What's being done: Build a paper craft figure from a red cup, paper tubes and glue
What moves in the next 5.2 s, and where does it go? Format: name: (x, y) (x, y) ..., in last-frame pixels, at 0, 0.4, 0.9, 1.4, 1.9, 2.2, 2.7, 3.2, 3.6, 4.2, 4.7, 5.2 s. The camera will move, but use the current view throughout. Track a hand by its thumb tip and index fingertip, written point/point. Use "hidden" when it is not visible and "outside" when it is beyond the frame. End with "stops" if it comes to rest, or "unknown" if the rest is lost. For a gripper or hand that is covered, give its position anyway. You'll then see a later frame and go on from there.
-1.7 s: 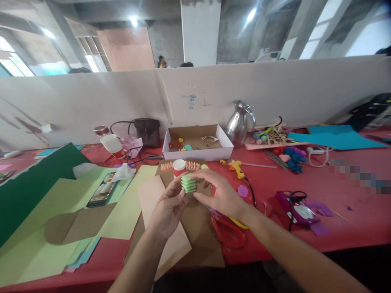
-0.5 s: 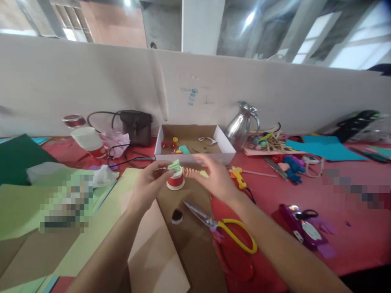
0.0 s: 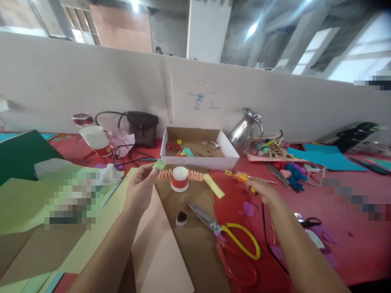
green accordion-folded paper spring: (159, 165) (170, 189) (172, 192) (177, 193) (179, 193) (179, 194) (179, 193) (178, 162) (184, 163) (183, 169) stops
yellow hot glue gun: (243, 178) (254, 157) (216, 151) (202, 160) (200, 163) (200, 162) (215, 159) (245, 177) (244, 182) stops
left hand: (158, 168)/(155, 165) (167, 191)/(170, 185) (166, 195)/(178, 180) (171, 198)/(183, 185) (170, 199)/(183, 178) (171, 198)/(183, 179) (172, 197)/(183, 180) (179, 167)/(179, 158) (183, 168)/(187, 159) (183, 172)/(188, 163) (181, 175)/(183, 163) (180, 175)/(180, 171)
right hand: (246, 186)/(245, 183) (246, 166)/(244, 162) (209, 164)/(210, 157) (198, 167)/(198, 172) (197, 168)/(194, 167) (197, 169)/(193, 167) (212, 163)/(211, 169) (241, 180)/(243, 186) (207, 168)/(202, 159) (187, 169)/(181, 167) (185, 172)/(181, 171) (192, 172)/(182, 175)

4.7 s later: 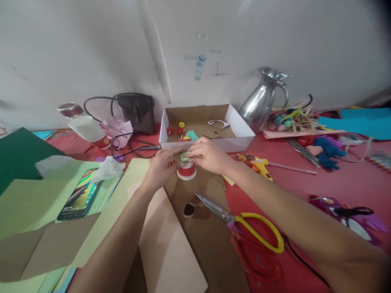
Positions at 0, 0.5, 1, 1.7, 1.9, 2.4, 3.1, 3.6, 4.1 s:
peach paper sheet: (167, 242) (167, 242) (167, 242) (167, 242) (167, 242) (167, 242) (163, 233) (160, 217) (161, 217)
short white cardboard tube: (189, 210) (189, 210) (189, 210) (189, 210) (189, 210) (189, 210) (189, 210) (212, 193) (219, 191)
left hand: (184, 163)/(184, 149) (182, 163)/(182, 159) (182, 163)/(183, 163) (178, 162)/(186, 157) (169, 153)/(172, 150) (169, 222)/(171, 214) outside outside/(156, 272) (151, 291)/(156, 264)
right hand: (188, 160)/(183, 159) (196, 159)/(185, 163) (194, 161)/(187, 163) (198, 159)/(182, 160) (208, 148)/(185, 141) (240, 244)/(226, 236) (213, 237)/(204, 212) (214, 197)/(214, 191) (232, 180)/(226, 176)

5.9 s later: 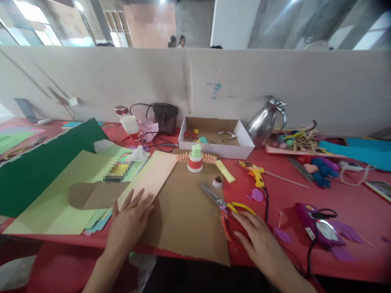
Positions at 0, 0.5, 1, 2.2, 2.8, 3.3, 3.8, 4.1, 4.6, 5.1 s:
short white cardboard tube: (218, 181) (218, 181) (218, 180) (189, 213) (186, 208) (187, 206) (191, 195) (192, 198) (193, 201) (192, 201)
scissors with yellow and red handles: (223, 205) (233, 215) (253, 211) stops
folded yellow paper: (225, 171) (225, 171) (225, 171) (200, 197) (200, 207) (200, 209) (200, 210) (204, 208) (210, 211) (209, 212)
left hand: (146, 205)/(150, 194) (152, 192)/(147, 183) (223, 185)/(219, 171) (203, 195)/(197, 202) (207, 205)/(199, 210) (208, 208)/(204, 204) (193, 194)/(193, 184) (197, 197)/(193, 190) (193, 201)/(193, 188) (199, 206)/(198, 196)
right hand: (240, 228)/(233, 212) (256, 247)/(246, 228) (257, 232)/(253, 218) (210, 208)/(208, 198) (211, 206)/(208, 213) (210, 201)/(213, 215) (208, 206)/(202, 207) (209, 203)/(204, 206) (201, 217)/(201, 207) (200, 219)/(200, 205)

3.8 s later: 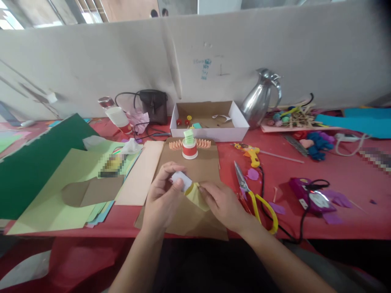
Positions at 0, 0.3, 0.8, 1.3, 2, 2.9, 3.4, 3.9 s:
short white cardboard tube: (182, 181) (185, 184) (185, 187) (185, 187) (183, 200) (181, 205) stops
folded yellow paper: (195, 195) (199, 193) (205, 195) (204, 196) (197, 192) (196, 195) (196, 196) (200, 201)
left hand: (183, 179)/(182, 170) (189, 183)/(184, 177) (184, 186)/(184, 175) (191, 191)/(189, 182) (195, 191)/(193, 193) (195, 196)/(194, 206) (194, 201)/(193, 201) (193, 197)/(194, 199)
right hand: (201, 190)/(196, 192) (202, 187)/(198, 191) (195, 201)/(195, 192) (194, 203)/(194, 190) (196, 200)/(192, 180) (201, 191)/(198, 196) stops

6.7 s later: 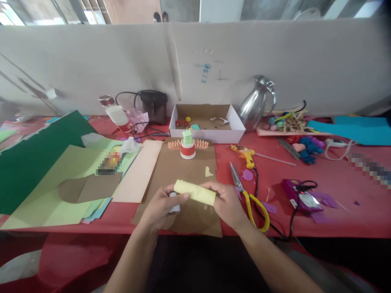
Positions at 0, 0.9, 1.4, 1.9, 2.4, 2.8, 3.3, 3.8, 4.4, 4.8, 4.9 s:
short white cardboard tube: (174, 203) (182, 206) (176, 198) (175, 194) (178, 193) (185, 202) (183, 207) (185, 215) (182, 211) (179, 210) (179, 207)
scissors with yellow and red handles: (239, 188) (239, 188) (241, 189) (235, 203) (225, 227) (223, 217) (224, 218) (224, 215) (229, 197) (237, 180) (233, 178)
folded yellow paper: (195, 193) (187, 180) (182, 178) (179, 174) (181, 173) (187, 177) (189, 180) (195, 192) (193, 190) (187, 184) (186, 183)
left hand: (191, 199)/(187, 195) (190, 185)/(190, 178) (183, 180)/(185, 176) (179, 174)/(180, 177) (183, 175)/(184, 177) (189, 181)/(188, 183) (195, 186)/(193, 192) (201, 199)/(200, 201) (198, 198)/(197, 196) (190, 197)/(188, 198) (193, 197)/(190, 194)
right hand: (208, 198)/(194, 190) (209, 194)/(204, 192) (249, 213)/(248, 194) unknown

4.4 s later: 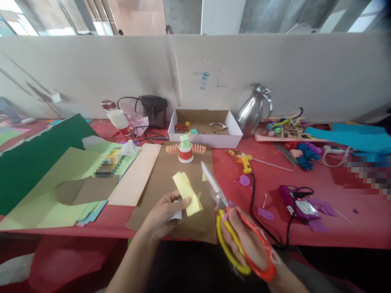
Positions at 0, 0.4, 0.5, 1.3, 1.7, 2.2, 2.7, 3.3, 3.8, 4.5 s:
short white cardboard tube: (176, 215) (174, 214) (174, 210) (182, 192) (175, 192) (177, 194) (181, 194) stops
scissors with yellow and red handles: (221, 201) (232, 185) (225, 182) stops
folded yellow paper: (188, 194) (182, 188) (182, 186) (188, 187) (181, 189) (183, 189) (188, 192) (187, 196) (190, 195) (186, 191)
left hand: (193, 202)/(192, 200) (185, 200)/(183, 202) (188, 201)/(185, 198) (180, 183)/(176, 184) (175, 186)/(169, 176) (177, 187)/(178, 183) (180, 195)/(178, 189) (180, 195)/(179, 191) (185, 204)/(184, 189) (186, 203)/(182, 190)
right hand: (226, 207)/(220, 219) (233, 191)/(234, 186) (213, 188)/(213, 178) (196, 180)/(196, 185) (205, 171)/(205, 173) (194, 197)/(177, 196) (188, 197)/(186, 184) (191, 196)/(181, 189) (193, 199)/(188, 189) (191, 194)/(188, 198)

